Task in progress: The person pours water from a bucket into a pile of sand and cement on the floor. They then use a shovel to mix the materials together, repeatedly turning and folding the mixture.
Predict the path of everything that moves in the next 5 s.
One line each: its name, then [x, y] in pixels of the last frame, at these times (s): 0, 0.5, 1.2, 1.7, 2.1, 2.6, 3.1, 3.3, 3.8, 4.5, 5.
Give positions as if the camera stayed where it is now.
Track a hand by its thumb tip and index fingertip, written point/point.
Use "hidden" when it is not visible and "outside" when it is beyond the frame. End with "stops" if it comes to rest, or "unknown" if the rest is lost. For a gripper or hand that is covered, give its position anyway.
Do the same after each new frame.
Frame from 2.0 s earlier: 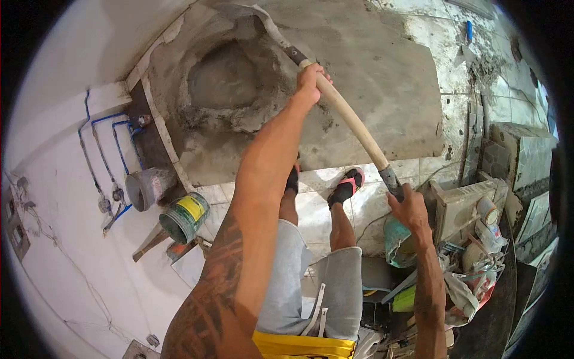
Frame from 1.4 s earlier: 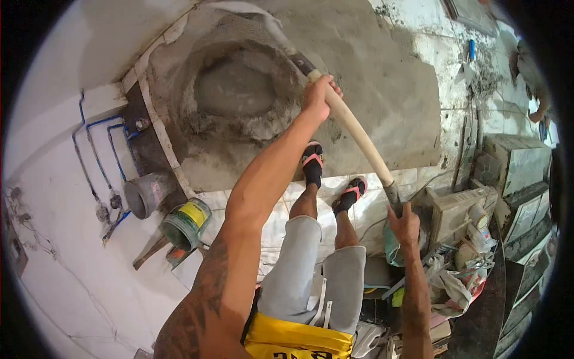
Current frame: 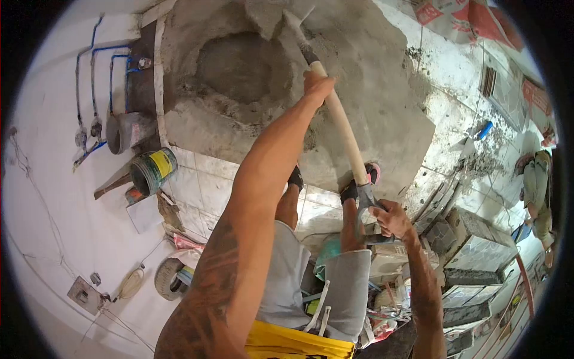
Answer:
shovel with wooden handle: [330, 99] [272, 127] [263, 132] [293, 135] [361, 100] [346, 70] [337, 62] [332, 67] [321, 84] [353, 136] [334, 140]
left hand: [333, 80]/[314, 77] [273, 105]/[270, 107] [280, 130]/[279, 131] [306, 133]/[305, 137] [366, 84]/[354, 78] [348, 52]/[343, 51] [334, 47]/[330, 47] [332, 56]/[329, 56] [339, 87]/[338, 91] [356, 145]/[346, 132] [342, 148]/[338, 144]
right hand: [372, 209]/[378, 218] [326, 225]/[336, 214] [356, 238]/[369, 233] [377, 245]/[389, 243] [370, 209]/[378, 214] [383, 152]/[391, 152] [412, 156]/[422, 153] [412, 171]/[424, 169] [394, 217]/[407, 213] [326, 230]/[332, 232] [330, 244]/[339, 244]

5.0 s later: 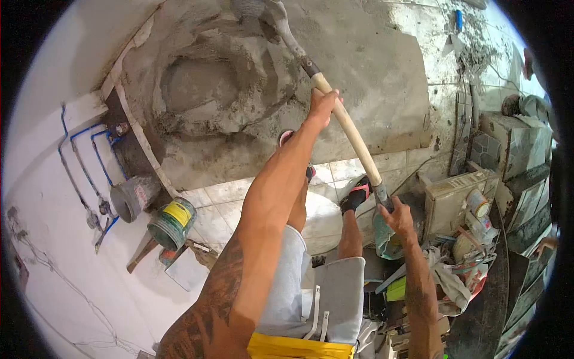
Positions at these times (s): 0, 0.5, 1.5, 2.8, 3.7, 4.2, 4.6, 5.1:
shovel with wooden handle: [323, 86] [304, 106] [316, 127] [324, 126] [266, 169] [257, 182] [249, 192] [239, 197]
left hand: [337, 90]/[330, 90] [318, 113]/[312, 111] [333, 138]/[327, 136] [335, 135]/[327, 132] [273, 182]/[270, 177] [263, 197]/[261, 190] [255, 206]/[253, 200] [245, 210]/[244, 205]
right hand: [381, 207]/[391, 204] [364, 240]/[377, 239] [362, 253]/[375, 248] [339, 246]/[348, 240] [263, 273]/[272, 276] [258, 277]/[268, 279] [258, 282]/[268, 284] [261, 285]/[272, 286]

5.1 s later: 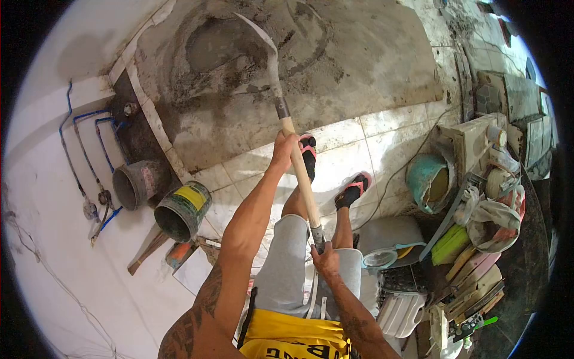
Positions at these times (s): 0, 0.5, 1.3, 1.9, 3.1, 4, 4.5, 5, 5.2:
shovel with wooden handle: [287, 126] [278, 118] outside outside outside outside outside outside outside
left hand: [297, 135]/[294, 134] [291, 122]/[291, 126] outside outside outside outside outside outside outside
right hand: [312, 247]/[325, 247] [328, 241]/[342, 240] [430, 123]/[445, 124] [392, 5]/[400, 8] outside outside outside outside outside

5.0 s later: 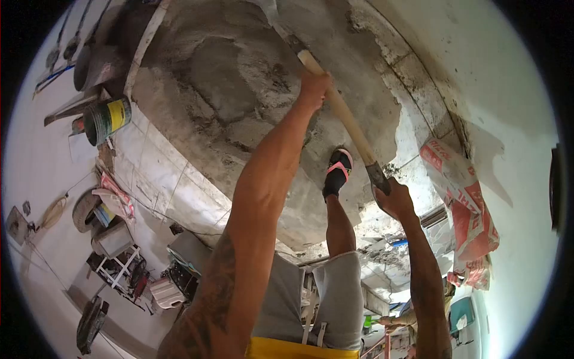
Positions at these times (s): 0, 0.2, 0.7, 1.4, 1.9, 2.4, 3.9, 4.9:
shovel with wooden handle: [330, 92] [309, 73] [306, 87] [293, 60] [331, 68] [305, 61] [222, 145] [222, 118]
left hand: [329, 74]/[324, 73] [327, 77]/[321, 75] [300, 69]/[298, 69] [309, 59]/[306, 61] [327, 51]/[319, 49] [322, 64]/[319, 64] [237, 151]/[234, 144] [238, 119]/[241, 116]
right hand: [377, 190]/[387, 185] [383, 200]/[394, 196] [386, 188]/[399, 182] [380, 187]/[393, 179] [380, 152]/[391, 147] [397, 179]/[409, 173] [288, 270]/[305, 261] [299, 257]/[318, 253]

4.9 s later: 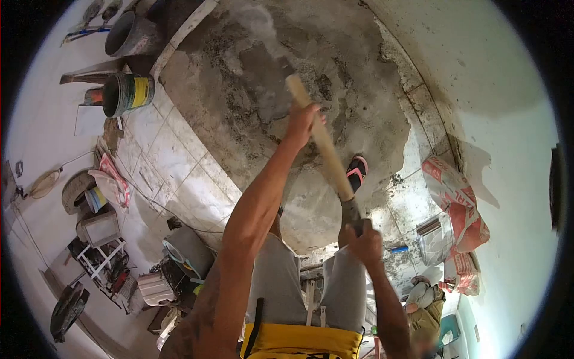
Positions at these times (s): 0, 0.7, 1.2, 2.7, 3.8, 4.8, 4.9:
shovel with wooden handle: [303, 101] [387, 120] [363, 97] [284, 144] [383, 107] [369, 123] [369, 136]
left hand: [318, 104]/[314, 104] [396, 138]/[386, 127] [376, 109]/[371, 105] [298, 153]/[295, 152] [385, 93]/[379, 92] [385, 138]/[381, 135] [382, 151]/[378, 146]
right hand: [349, 227]/[362, 225] [403, 218]/[409, 218] [399, 194]/[407, 194] [336, 260]/[350, 256] [405, 177]/[411, 178] [414, 234]/[423, 231] [409, 246]/[418, 243]

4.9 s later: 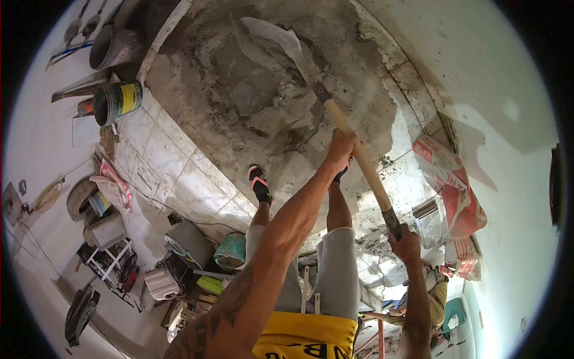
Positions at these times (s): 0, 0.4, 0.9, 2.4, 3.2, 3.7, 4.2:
shovel with wooden handle: [340, 120] [332, 155] [327, 174] [334, 147] [326, 166] [305, 148] [279, 167]
left hand: [355, 134]/[351, 130] [349, 173]/[344, 162] [345, 192]/[341, 183] [350, 166]/[342, 159] [342, 181]/[339, 178] [318, 129]/[314, 126] [292, 180]/[288, 174]
right hand: [390, 234]/[401, 231] [368, 270]/[380, 268] [360, 282]/[371, 281] [352, 263]/[362, 260] [352, 274]/[363, 272] [306, 237]/[319, 237] [280, 270]/[291, 272]

